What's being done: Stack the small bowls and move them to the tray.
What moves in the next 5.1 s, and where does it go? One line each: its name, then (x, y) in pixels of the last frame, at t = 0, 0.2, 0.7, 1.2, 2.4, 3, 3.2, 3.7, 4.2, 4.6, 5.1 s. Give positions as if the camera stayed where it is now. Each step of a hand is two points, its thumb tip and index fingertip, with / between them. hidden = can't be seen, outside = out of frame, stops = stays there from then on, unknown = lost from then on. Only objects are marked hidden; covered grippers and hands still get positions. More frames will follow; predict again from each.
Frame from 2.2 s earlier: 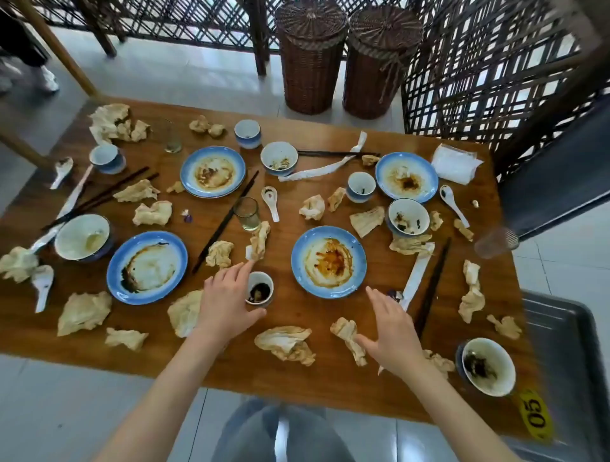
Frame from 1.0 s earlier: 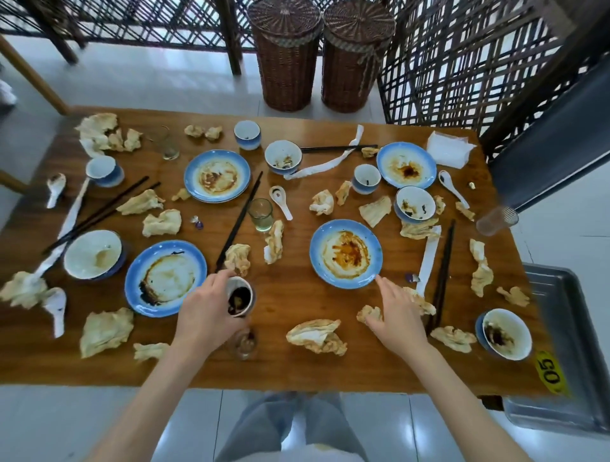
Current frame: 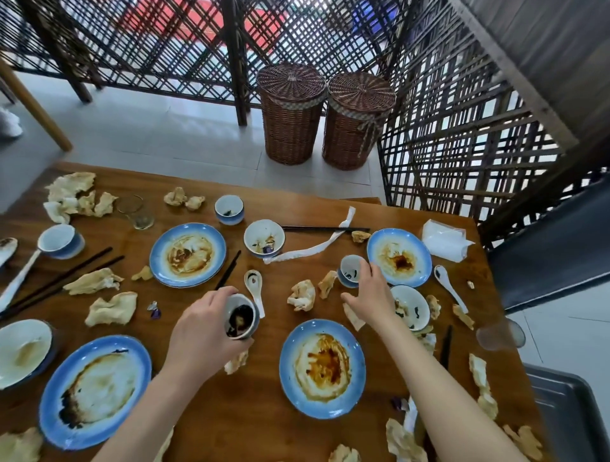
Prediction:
small cup with dark sauce: (240, 317) (247, 306) (240, 288) (206, 246) (232, 200) (228, 200) (200, 205) (42, 270) outside outside outside
small cup with tea leaves: (352, 271) (350, 269) (346, 270) (301, 287) (266, 278) (270, 273) (256, 266) (156, 289) (67, 282) (54, 239) (57, 230)
small blue and white cup: (229, 209) (229, 209) (229, 209) (229, 209) hidden (230, 214) (204, 221) (59, 289) outside outside outside
left hand: (255, 341)/(237, 291) (262, 326)/(244, 279) (257, 305)/(236, 263) (218, 263)/(203, 224) (238, 217)/(235, 185) (233, 221)/(229, 185) (209, 230)/(201, 188) (71, 296)/(39, 247) outside outside outside
right hand: (341, 290)/(363, 255) (339, 282)/(358, 243) (336, 282)/(347, 250) (285, 300)/(305, 263) (244, 284)/(277, 255) (247, 280)/(279, 250) (230, 275)/(263, 243) (127, 308)/(162, 264) (38, 298)/(74, 256) (27, 253)/(63, 220) (29, 243)/(67, 212)

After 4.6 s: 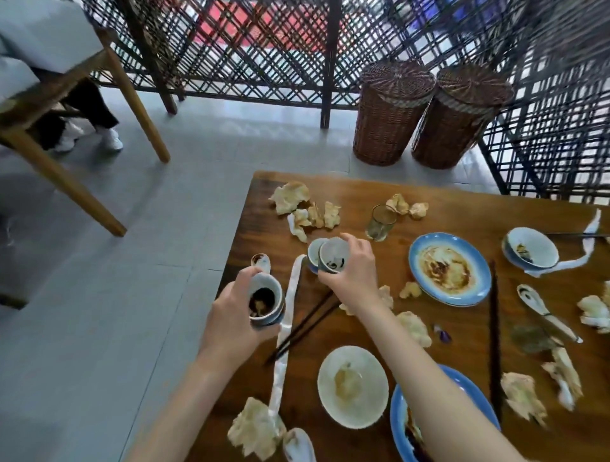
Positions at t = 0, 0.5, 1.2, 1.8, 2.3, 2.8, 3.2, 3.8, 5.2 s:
small cup with dark sauce: (264, 297) (257, 285) (262, 274) (469, 330) outside outside outside outside outside
small cup with tea leaves: (335, 254) (323, 244) (340, 243) (597, 363) outside outside outside outside outside
small blue and white cup: (268, 319) (264, 305) (267, 296) (455, 353) outside outside outside outside outside
small blue and white cup: (316, 255) (314, 257) (330, 258) (547, 366) outside outside outside outside outside
left hand: (284, 325)/(265, 274) (277, 312)/(256, 260) (281, 305)/(265, 249) (470, 380)/(478, 298) outside outside outside outside outside
right hand: (317, 270)/(339, 234) (303, 259)/(329, 224) (317, 264)/(344, 225) (535, 377)/outside outside outside outside outside outside

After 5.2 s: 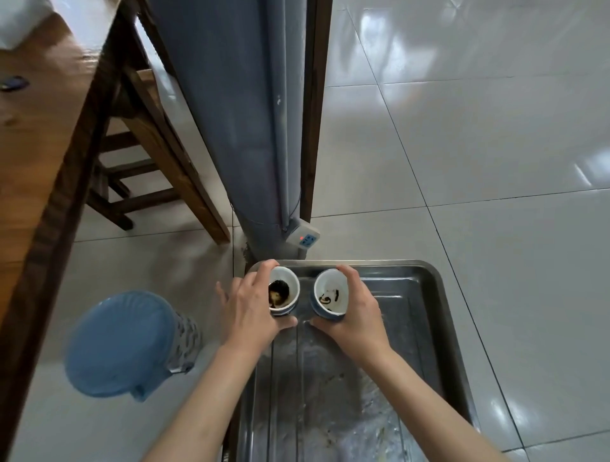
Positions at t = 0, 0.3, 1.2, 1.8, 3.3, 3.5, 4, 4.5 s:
small blue and white cup: (284, 310) hidden hidden hidden outside outside outside hidden
small blue and white cup: (322, 309) hidden hidden hidden outside outside outside hidden
left hand: (301, 317)/(275, 262) (301, 317)/(276, 266) (292, 320)/(260, 249) outside unknown
right hand: (309, 320)/(333, 268) (317, 317)/(334, 267) (315, 325)/(353, 247) outside/(372, 255) unknown

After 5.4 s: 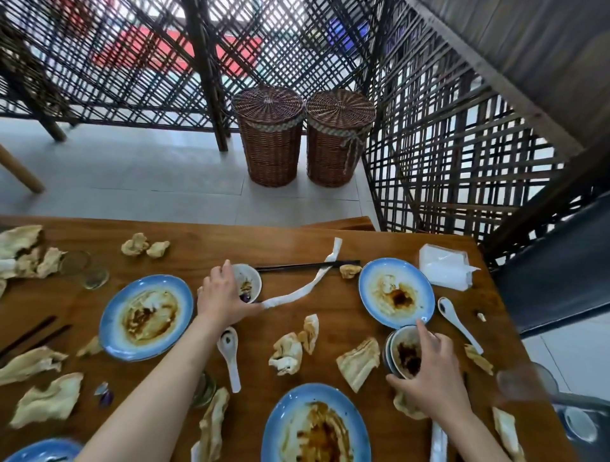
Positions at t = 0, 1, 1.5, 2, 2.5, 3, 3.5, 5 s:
small bowl with dark sauce residue: (410, 352) (393, 338) (273, 366) (83, 434) outside outside outside outside
small bowl with food scraps: (393, 355) (376, 345) (254, 379) (62, 450) outside outside outside outside
small bowl with purple wrapper: (242, 284) (197, 293) (45, 360) outside outside outside outside outside
left hand: (266, 304)/(226, 258) (216, 322)/(169, 270) (55, 411)/outside outside outside outside outside outside
right hand: (382, 372)/(420, 316) (367, 366)/(400, 305) (245, 414)/(270, 327) outside/(82, 385) outside outside outside outside

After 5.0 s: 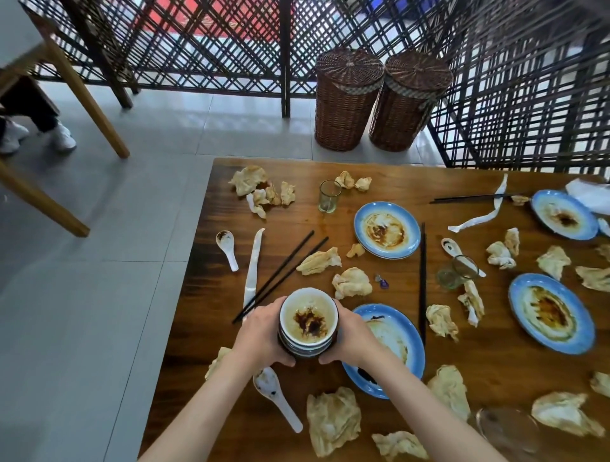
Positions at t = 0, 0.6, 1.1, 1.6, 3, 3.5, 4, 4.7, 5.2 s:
small bowl with dark sauce residue: (309, 318) (309, 312) (372, 290) outside outside outside outside outside outside
small bowl with food scraps: (308, 344) (307, 340) (357, 318) (587, 383) outside hidden hidden hidden hidden
small bowl with purple wrapper: (308, 350) (306, 346) (347, 324) (544, 377) outside hidden hidden hidden hidden
small bowl with yellowish residue: (308, 354) (306, 350) (353, 332) (578, 398) outside hidden hidden hidden hidden
left hand: (298, 365)/(291, 296) (298, 355)/(295, 291) (345, 338)/(354, 275) (566, 402)/(571, 338) outside outside outside outside outside
right hand: (319, 363)/(317, 301) (318, 357)/(313, 296) (368, 340)/(372, 275) (600, 415)/(605, 345) outside outside outside outside outside

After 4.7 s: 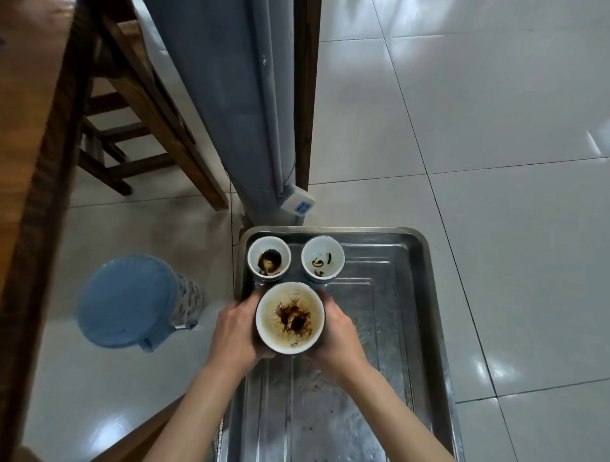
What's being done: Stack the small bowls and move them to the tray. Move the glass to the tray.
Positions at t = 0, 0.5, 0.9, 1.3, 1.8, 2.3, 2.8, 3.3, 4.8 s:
left hand: (285, 349)/(272, 288) (281, 349)/(270, 286) (279, 349)/(262, 291) (264, 354)/(246, 294) (273, 425)/(206, 293) unknown
right hand: (291, 341)/(305, 291) (291, 341)/(302, 288) (290, 342)/(301, 289) (312, 343)/(325, 288) (313, 411)/(364, 273) unknown

